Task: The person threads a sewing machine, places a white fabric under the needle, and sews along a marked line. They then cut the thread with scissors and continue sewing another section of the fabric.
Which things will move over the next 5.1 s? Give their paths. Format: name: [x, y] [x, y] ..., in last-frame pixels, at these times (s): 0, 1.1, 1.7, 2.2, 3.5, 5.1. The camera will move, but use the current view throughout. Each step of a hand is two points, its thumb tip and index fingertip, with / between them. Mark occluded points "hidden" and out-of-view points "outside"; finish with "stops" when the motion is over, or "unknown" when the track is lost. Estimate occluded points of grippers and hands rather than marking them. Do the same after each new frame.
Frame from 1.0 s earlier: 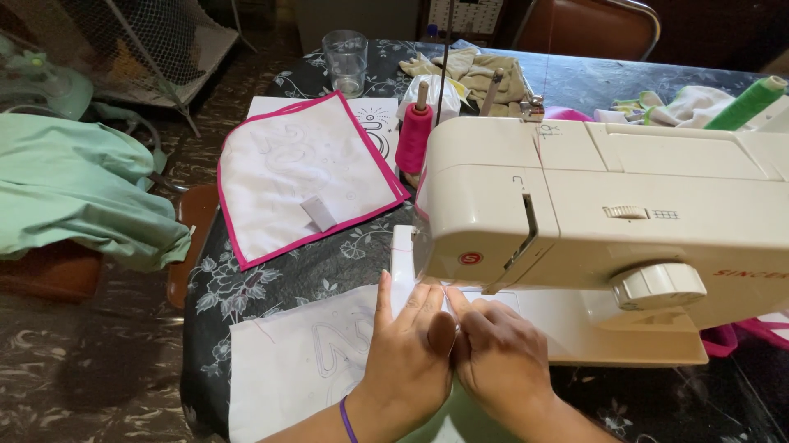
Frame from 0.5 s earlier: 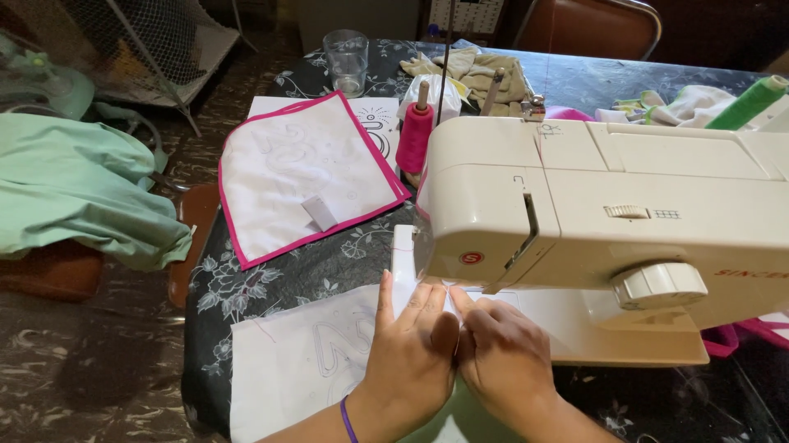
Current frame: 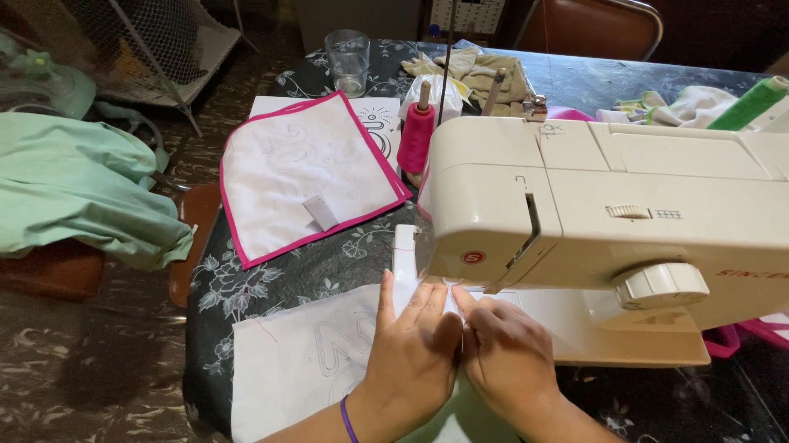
white fabric with printed outline: [341, 363] [334, 362] [332, 362] [334, 362] outside outside
left hand: [455, 334]/[455, 327] [438, 340]/[448, 305] [444, 336]/[446, 318] [444, 338]/[447, 321] [562, 162]/[532, 166] outside
right hand: [469, 323]/[456, 290] [449, 317]/[470, 331] [453, 317]/[448, 306] [457, 312]/[452, 304] outside/[476, 415] outside

